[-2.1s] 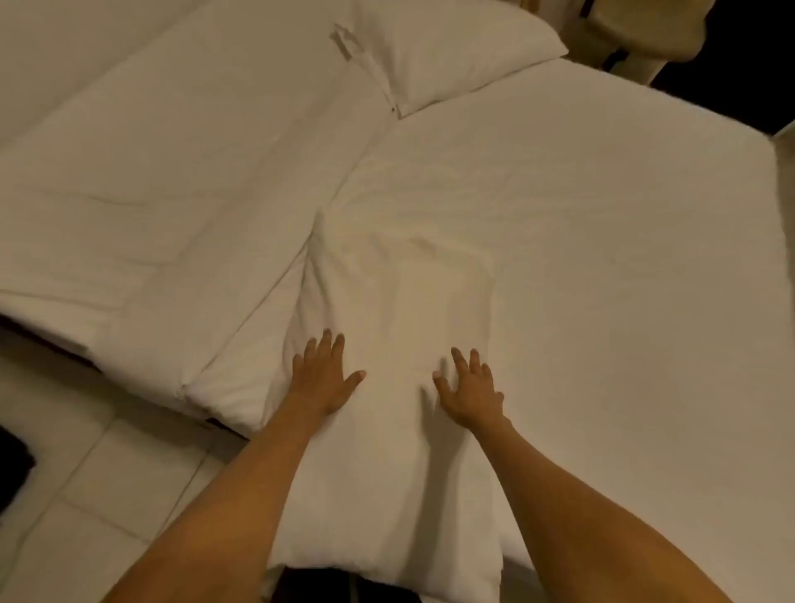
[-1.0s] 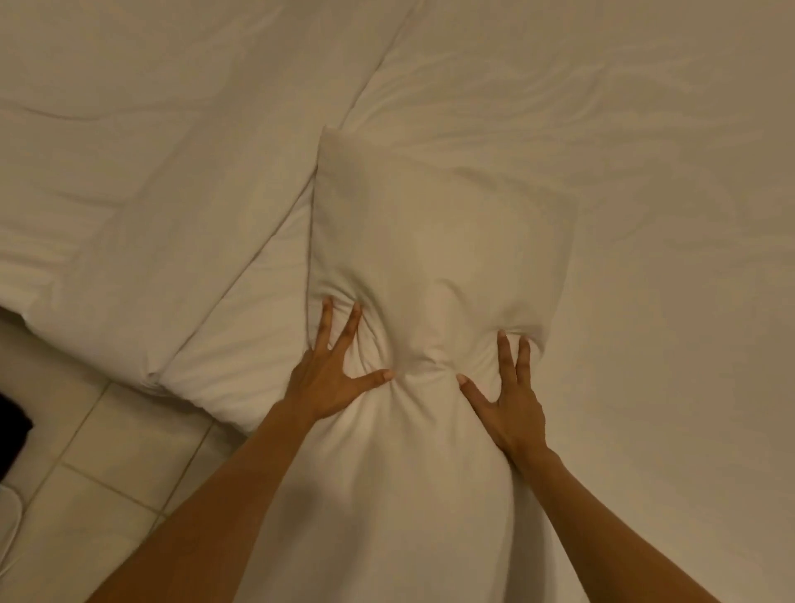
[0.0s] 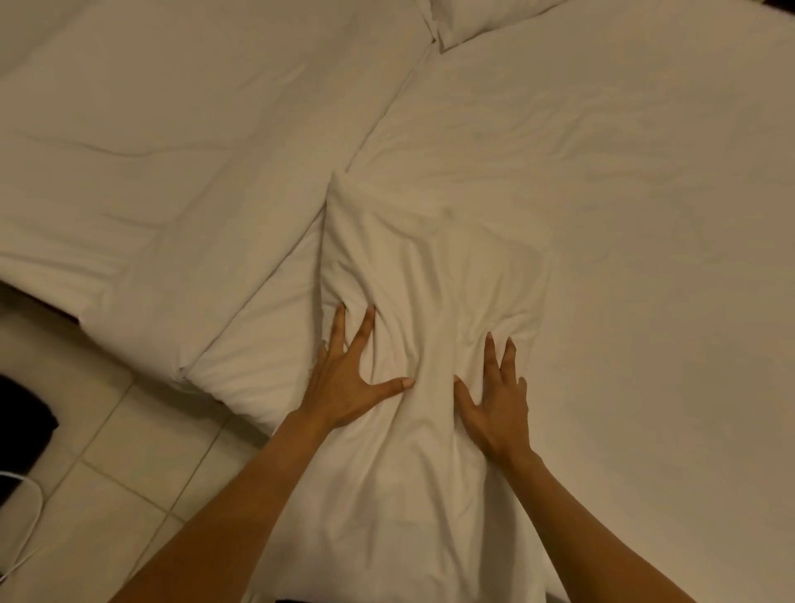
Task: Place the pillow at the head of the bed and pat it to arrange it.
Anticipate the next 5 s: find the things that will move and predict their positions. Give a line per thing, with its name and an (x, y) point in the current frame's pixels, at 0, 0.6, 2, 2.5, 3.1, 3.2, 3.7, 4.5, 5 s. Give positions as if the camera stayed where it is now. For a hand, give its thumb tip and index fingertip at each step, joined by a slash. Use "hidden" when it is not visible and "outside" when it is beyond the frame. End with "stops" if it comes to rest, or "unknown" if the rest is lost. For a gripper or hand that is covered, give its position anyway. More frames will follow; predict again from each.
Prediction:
white pillow: (422, 398) (428, 413) outside outside outside outside outside outside outside
left hand: (412, 383)/(367, 302) (406, 398)/(362, 320) unknown
right hand: (452, 377)/(492, 332) (464, 402)/(494, 344) outside outside outside outside (55, 46)/(110, 35) outside outside

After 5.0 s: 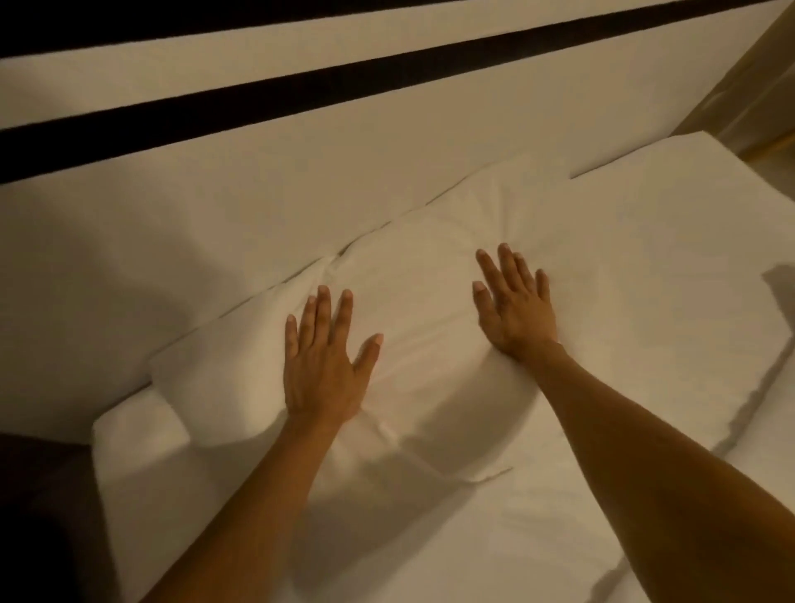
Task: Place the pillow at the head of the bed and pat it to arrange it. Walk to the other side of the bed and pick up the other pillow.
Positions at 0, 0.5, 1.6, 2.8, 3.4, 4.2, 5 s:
white pillow: (379, 329) (386, 335) (390, 363) (464, 521) (464, 521) (464, 521) hidden
left hand: (375, 337)/(342, 290) (361, 274)/(310, 241) (441, 466)/(400, 418) (300, 418)/(157, 154) unknown
right hand: (479, 287)/(483, 254) (450, 224)/(454, 188) (479, 371)/(475, 330) outside unknown

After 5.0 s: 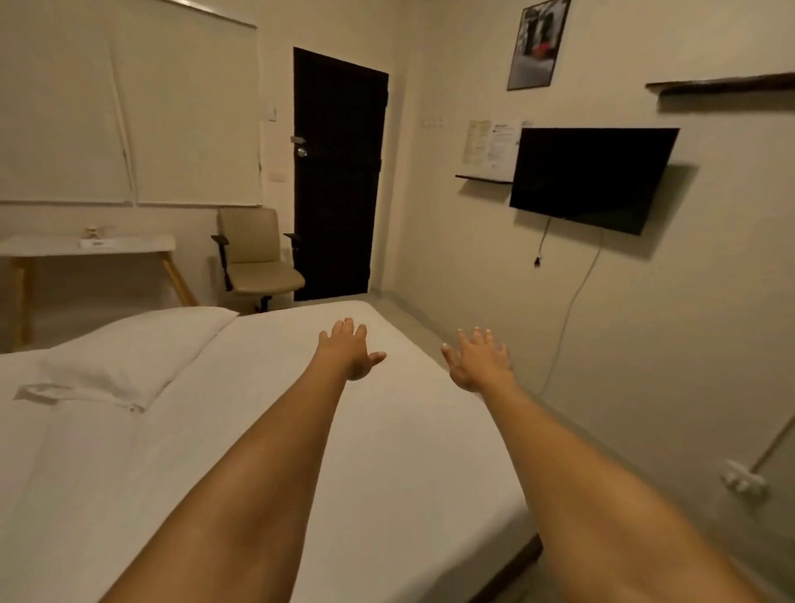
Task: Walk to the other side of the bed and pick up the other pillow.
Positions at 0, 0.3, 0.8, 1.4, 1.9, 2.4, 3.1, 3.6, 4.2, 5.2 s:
left hand: (382, 351)/(360, 320) (507, 356)/(487, 324) (580, 329)/(570, 304) (647, 334)/(638, 312) (661, 309)/(646, 291) (607, 282)/(593, 268) (563, 274)/(548, 264) (530, 263)/(516, 254) (478, 235)/(467, 226) (423, 216)/(412, 209)
right hand: (444, 346)/(463, 330) (565, 359)/(580, 344) (640, 329)/(655, 320) (701, 331)/(709, 324) (695, 306)/(696, 297) (639, 276)/(638, 269) (578, 263)/(572, 258) (544, 254)/(538, 250) (491, 231)/(488, 227) (436, 211)/(432, 207)

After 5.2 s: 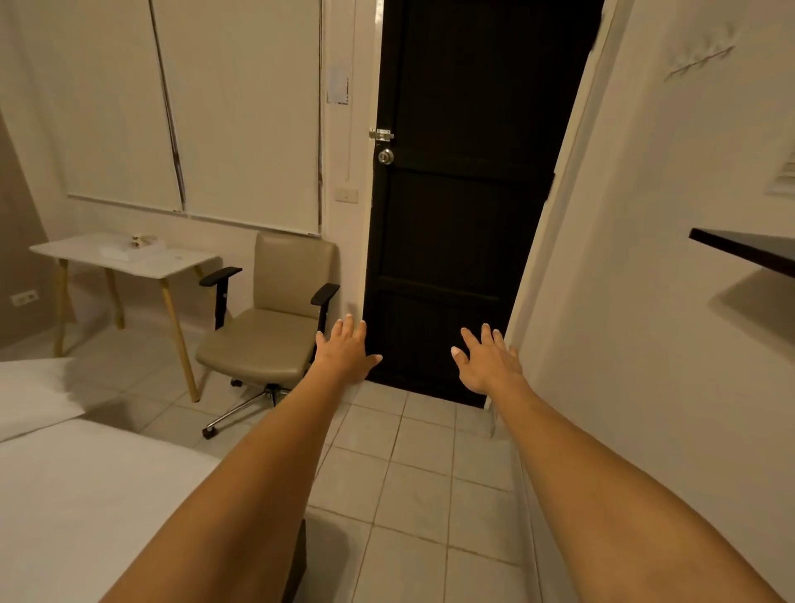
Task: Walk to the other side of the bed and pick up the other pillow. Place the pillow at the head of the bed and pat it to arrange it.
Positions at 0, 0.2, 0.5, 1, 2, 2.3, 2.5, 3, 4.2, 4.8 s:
left hand: (379, 356)/(362, 316) (367, 304)/(352, 274) (363, 274)/(352, 250) (323, 268)/(307, 250) (189, 266)/(161, 258) (142, 275)/(108, 269) (108, 276)/(71, 270) (37, 293)/outside outside outside
right hand: (457, 347)/(466, 325) (436, 302)/(447, 285) (423, 272)/(433, 259) (373, 252)/(376, 243) (231, 240)/(226, 235) (181, 242)/(175, 237) (145, 242)/(136, 238) (69, 259)/(56, 256) outside outside

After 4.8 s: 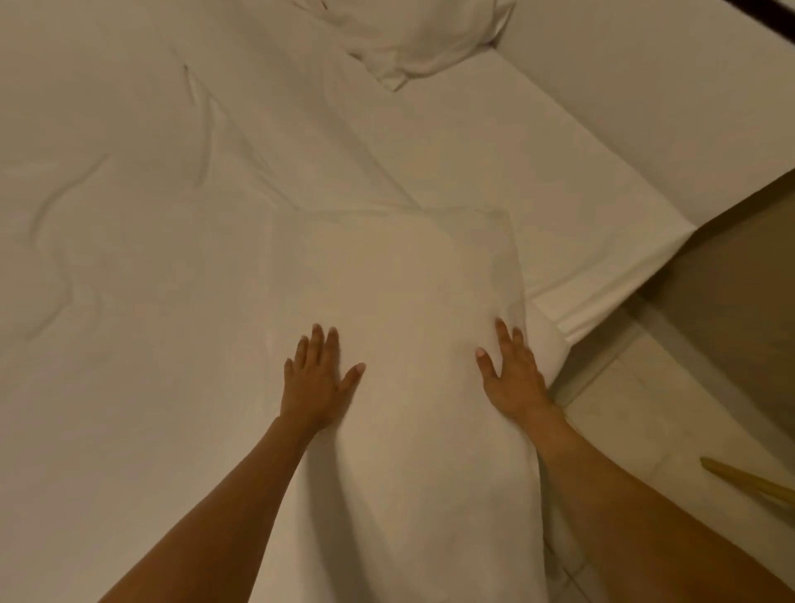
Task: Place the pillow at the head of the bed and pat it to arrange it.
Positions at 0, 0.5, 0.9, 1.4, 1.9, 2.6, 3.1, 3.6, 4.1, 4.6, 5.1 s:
white pillow: (404, 404) (400, 389) (406, 388) (407, 383) (403, 386) (408, 399) (453, 324) outside outside (611, 73) (554, 91)
left hand: (361, 363)/(331, 327) (339, 360)/(296, 328) (357, 379)/(323, 329) (354, 374)/(318, 321) (356, 380)/(320, 322) (368, 382)/(327, 314) (377, 284)/(312, 175) outside outside (612, 67)/(516, 53) (536, 81)/(486, 62)
right hand: (479, 350)/(498, 320) (461, 351)/(483, 314) (451, 359)/(466, 320) (446, 360)/(464, 316) (444, 368)/(466, 317) (441, 371)/(468, 312) (519, 271)/(563, 183) outside outside (674, 36)/outside (574, 56)/(573, 24)

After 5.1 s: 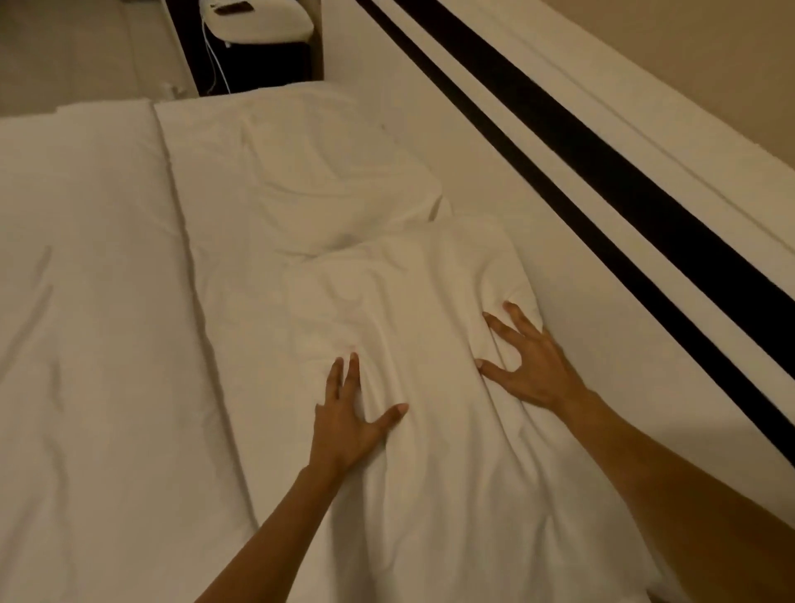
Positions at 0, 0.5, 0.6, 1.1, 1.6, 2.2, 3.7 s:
white pillow: (441, 404) (422, 389) (421, 389) (425, 386) (431, 385) (432, 378) (434, 421)
left hand: (405, 402)/(351, 349) (393, 402)/(346, 372) (393, 405)/(348, 372) (413, 329)/(398, 292) (404, 341)/(402, 309) (480, 332)/(483, 308) (362, 391)/(358, 352)
right hand: (474, 366)/(486, 311) (459, 365)/(471, 330) (459, 366)/(471, 330) (479, 326)/(496, 303) (511, 419)/(529, 398) (476, 387)/(498, 369) (465, 514)/(497, 485)

